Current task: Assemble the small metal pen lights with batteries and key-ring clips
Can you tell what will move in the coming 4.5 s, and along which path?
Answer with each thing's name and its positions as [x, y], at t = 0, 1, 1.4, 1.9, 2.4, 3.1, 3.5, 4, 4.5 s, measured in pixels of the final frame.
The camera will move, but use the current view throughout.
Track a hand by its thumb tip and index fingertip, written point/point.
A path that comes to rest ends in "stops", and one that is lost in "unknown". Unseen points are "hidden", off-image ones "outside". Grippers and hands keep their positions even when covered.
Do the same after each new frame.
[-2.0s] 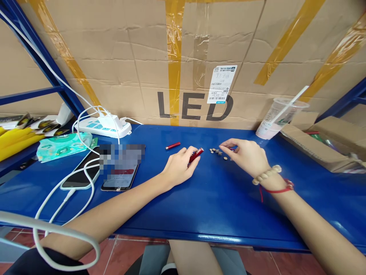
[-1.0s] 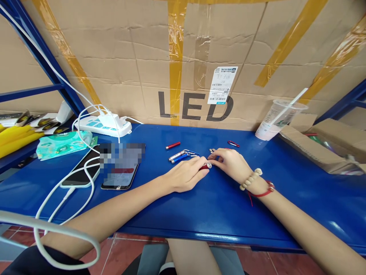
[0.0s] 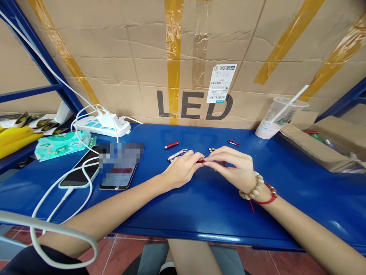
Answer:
red pen light: [200, 161] [199, 168] [200, 171] [199, 169] [199, 166] [197, 158] [196, 157] [202, 164] [201, 164]
silver end cap: hidden hidden hidden hidden [201, 154] [201, 151] [203, 154] [206, 164] [207, 166]
left hand: [200, 161]/[203, 164] [206, 170]/[207, 165] [205, 173]/[205, 169] [203, 171]/[205, 166] [203, 167]/[204, 165] [201, 160]/[201, 160] [200, 159]/[200, 156] [203, 165]/[206, 164] [203, 166]/[206, 167]
right hand: [207, 163]/[205, 163] [219, 150]/[219, 149] [218, 152]/[218, 153] [212, 154]/[211, 155] [207, 153]/[200, 155] [206, 152]/[201, 152] [204, 154]/[204, 154] [205, 165]/[206, 165] [206, 166]/[207, 169]

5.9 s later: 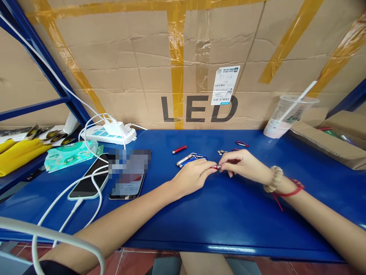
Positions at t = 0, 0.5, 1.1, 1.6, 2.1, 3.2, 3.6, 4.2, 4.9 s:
red pen light: [215, 167] [210, 166] [205, 159] [209, 164] [208, 167] [205, 160] [202, 157] [203, 159] [200, 156]
red carabiner clip: [240, 150] [240, 150] hidden hidden hidden hidden [239, 152] [234, 153] [212, 161]
silver end cap: [218, 167] [214, 165] [211, 157] [216, 164] [214, 167] [212, 159] [207, 155] [205, 156] [201, 153]
left hand: [215, 169]/[218, 170] [213, 167]/[215, 166] [209, 160]/[213, 159] [212, 166]/[216, 167] [212, 169]/[210, 171] [213, 162]/[214, 162] [208, 157]/[208, 159] [209, 164]/[208, 160] [208, 157]/[205, 159]
right hand: [217, 165]/[220, 171] [213, 165]/[220, 177] [217, 160]/[216, 157] [219, 164]/[218, 165] [214, 165]/[215, 167] [222, 151]/[222, 153] [241, 154]/[236, 153] [234, 156]/[231, 154] [213, 164]/[207, 162]

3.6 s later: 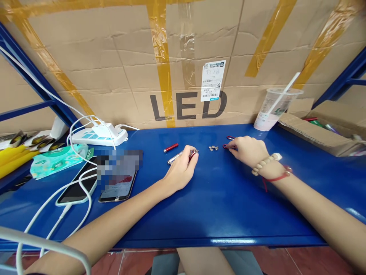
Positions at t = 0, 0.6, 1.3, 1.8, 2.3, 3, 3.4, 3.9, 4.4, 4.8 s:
red pen light: [192, 154] [193, 156] [190, 153] [192, 156] [194, 155] [194, 155] [191, 157] [192, 162] [186, 162] [181, 163]
red carabiner clip: [229, 147] [224, 148] [199, 157] [205, 164] [210, 150] [205, 152] [205, 152] [201, 162] [196, 161] [196, 161]
left hand: [197, 154]/[198, 156] [198, 160]/[197, 157] [196, 154]/[193, 155] [195, 157]/[197, 160] [201, 157]/[200, 157] [200, 156]/[201, 156] [199, 154]/[198, 153] [195, 162]/[193, 161] [187, 153]/[186, 147] [173, 149]/[172, 148]
right hand: [231, 148]/[227, 148] [224, 151]/[222, 150] [201, 160]/[196, 158] [200, 166]/[195, 162] [208, 152]/[203, 151] [205, 155]/[199, 150] [205, 155]/[200, 151] [212, 149]/[205, 143] [215, 147]/[212, 146] [212, 153]/[207, 151]

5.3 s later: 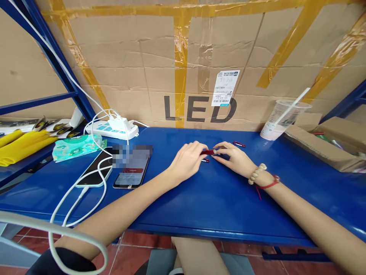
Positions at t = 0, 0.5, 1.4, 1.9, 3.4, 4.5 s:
red pen light: [207, 152] [211, 162] [206, 157] stops
left hand: [206, 154]/[207, 152] [210, 167]/[215, 162] [209, 158]/[208, 161] [209, 158]/[208, 158] stops

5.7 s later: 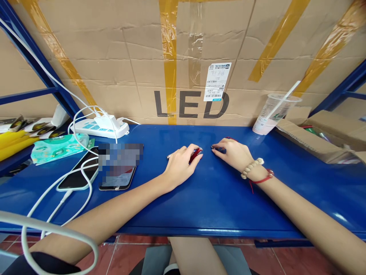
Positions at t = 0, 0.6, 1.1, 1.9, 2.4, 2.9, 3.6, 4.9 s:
red pen light: [195, 154] [197, 155] [198, 154] [196, 156] [197, 159] [198, 152] [202, 159] [197, 154]
button battery: [212, 147] [207, 148] [203, 149] hidden hidden hidden hidden hidden
silver end cap: hidden hidden hidden [211, 151] [206, 142] [204, 149] [207, 158] [202, 151]
left hand: [201, 155]/[199, 152] [204, 157]/[202, 154] [202, 155]/[202, 154] [201, 155]/[202, 155] [202, 159]/[202, 158] [200, 153]/[203, 154] [202, 160]/[207, 160] [201, 154]/[203, 152]
right hand: [214, 149]/[213, 149] [209, 148]/[209, 150] [205, 151]/[204, 151] [212, 151]/[211, 153] [210, 142]/[207, 141] [208, 147]/[205, 147] [206, 156]/[208, 158] [219, 138]/[219, 137]

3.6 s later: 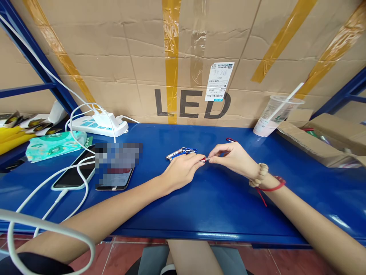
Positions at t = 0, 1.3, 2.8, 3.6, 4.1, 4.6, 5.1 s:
red pen light: [202, 160] [197, 155] [189, 151] [190, 154] [191, 152] [198, 150] [192, 158]
red carabiner clip: [230, 140] [230, 140] [203, 156] [205, 163] [206, 150] [207, 151] [206, 154]
silver end cap: [207, 160] [203, 152] [191, 148] [193, 151] [194, 149] hidden hidden
left hand: [203, 162]/[207, 161] [201, 155]/[203, 153] [195, 150]/[194, 155] [196, 155]/[190, 160] [199, 152]/[195, 158] [200, 154]/[201, 162] [198, 155]/[194, 162]
right hand: [206, 157]/[209, 159] [220, 139]/[219, 138] [202, 159]/[197, 146] [199, 166]/[196, 166] [207, 153]/[200, 150] [206, 154]/[197, 146] [204, 158]/[197, 151]

